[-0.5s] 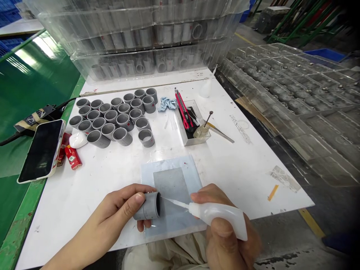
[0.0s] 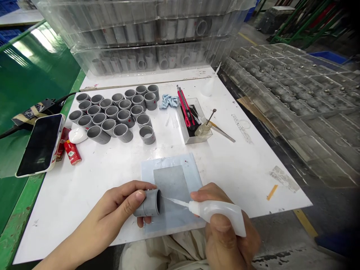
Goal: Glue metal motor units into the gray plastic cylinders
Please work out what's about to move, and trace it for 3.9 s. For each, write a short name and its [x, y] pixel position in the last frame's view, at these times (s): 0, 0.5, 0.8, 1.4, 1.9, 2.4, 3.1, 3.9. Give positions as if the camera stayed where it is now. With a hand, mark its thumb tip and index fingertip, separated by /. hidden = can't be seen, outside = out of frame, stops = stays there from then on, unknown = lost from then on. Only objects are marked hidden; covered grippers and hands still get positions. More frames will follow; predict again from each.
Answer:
white glue bottle: [219, 214] [229, 215] [236, 215] [233, 217] [214, 213] [209, 212] [210, 206] [224, 206]
left hand: [146, 188]/[157, 192] [147, 188]/[158, 190] [148, 208]/[154, 189] [144, 210]/[146, 203] [136, 204]/[134, 218] [136, 205]/[132, 218] [138, 206]/[133, 218] [143, 207]/[150, 193]

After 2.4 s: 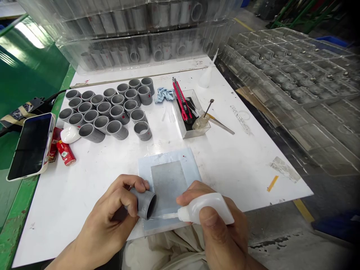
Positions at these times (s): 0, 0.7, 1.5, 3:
white glue bottle: [208, 208] [209, 201] [225, 202] [228, 198]
left hand: [134, 203]/[129, 218] [136, 204]/[130, 217] [141, 205]/[147, 190] [144, 209]/[146, 190]
right hand: [203, 210]/[181, 205] [206, 202]/[189, 194] [223, 196]/[197, 195] [231, 191]/[202, 188]

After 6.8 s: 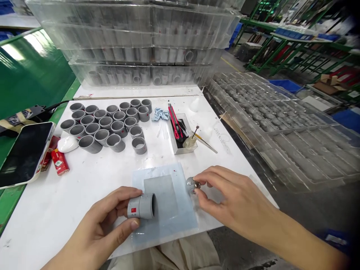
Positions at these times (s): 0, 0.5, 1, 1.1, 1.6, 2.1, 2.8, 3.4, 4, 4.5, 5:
gray plastic cylinder: [142, 206] [143, 210] [142, 211] [142, 211] [141, 210] [142, 213] [143, 217] [142, 208] [146, 205] [159, 206] [156, 202]
metal motor unit: [192, 184] [165, 211] [161, 210] [160, 210] [158, 210] [159, 213] [160, 216] [157, 200] [160, 202] [159, 205] [156, 202]
left hand: [137, 213]/[139, 193] [134, 216]/[139, 208] [134, 218]/[139, 210] [135, 218]/[139, 210] [135, 218]/[138, 208] [133, 220]/[136, 217] [126, 221]/[136, 226] [133, 218]/[140, 202] [139, 213]/[146, 192] [155, 212]/[164, 193] [153, 207]/[157, 189]
right hand: [201, 187]/[195, 182] [173, 218]/[168, 206] [170, 216]/[165, 205] [170, 217]/[165, 204] [168, 215]/[165, 206] [168, 217]/[164, 215] [170, 220]/[167, 220] [166, 224]/[158, 190] [177, 209]/[175, 184] [200, 131]/[197, 131] [200, 135]/[197, 135]

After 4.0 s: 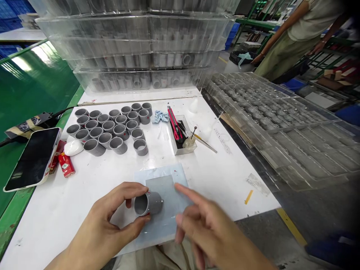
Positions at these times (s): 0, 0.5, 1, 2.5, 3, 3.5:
gray plastic cylinder: [147, 204] [160, 205] [157, 201] [155, 194] [153, 196] [155, 202]
metal motor unit: [161, 201] [160, 203] [157, 200] [155, 194] [153, 195] hidden
thin metal applicator rod: [193, 133] [197, 130] [192, 134] [185, 179] [193, 132] hidden
left hand: [141, 211]/[147, 192] [157, 211]/[165, 192] [155, 206]/[158, 188] [154, 204]/[154, 183] [151, 202]/[153, 185] [150, 205]/[159, 190]
right hand: [177, 207]/[175, 183] [198, 131]/[195, 132] [199, 136]/[195, 136] [193, 176]/[188, 171] [198, 133]/[196, 134] unknown

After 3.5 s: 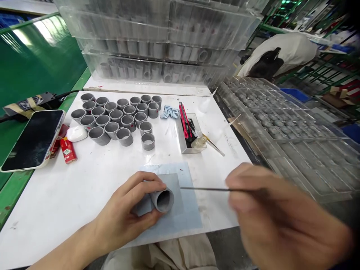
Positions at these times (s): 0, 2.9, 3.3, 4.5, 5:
white glue bottle: [217, 133] [220, 134] [272, 173] hidden [220, 221]
gray plastic cylinder: [148, 141] [148, 141] [149, 164] [151, 210] [152, 211]
left hand: [156, 202]/[167, 188] [109, 171]/[118, 164] [152, 171]/[145, 175] [152, 218]/[157, 196] [152, 219]/[158, 197]

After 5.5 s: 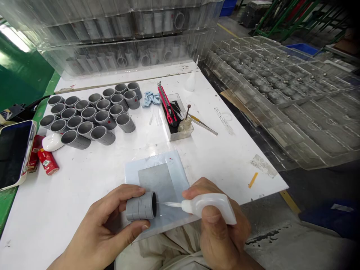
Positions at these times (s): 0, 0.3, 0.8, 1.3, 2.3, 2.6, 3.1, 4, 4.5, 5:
white glue bottle: [210, 205] [209, 204] [230, 204] [213, 209] [202, 201] [202, 202] [206, 201] [207, 193] [204, 190] [203, 190]
gray plastic cylinder: [141, 207] [141, 207] [138, 203] stops
left hand: [143, 215]/[144, 194] [141, 216]/[143, 194] [139, 209]/[137, 188] [136, 207]/[134, 194] [136, 204]/[137, 189] [137, 203]/[138, 189] [137, 206]/[138, 186] [137, 211]/[132, 209] [137, 213]/[131, 213] [135, 212]/[129, 215]

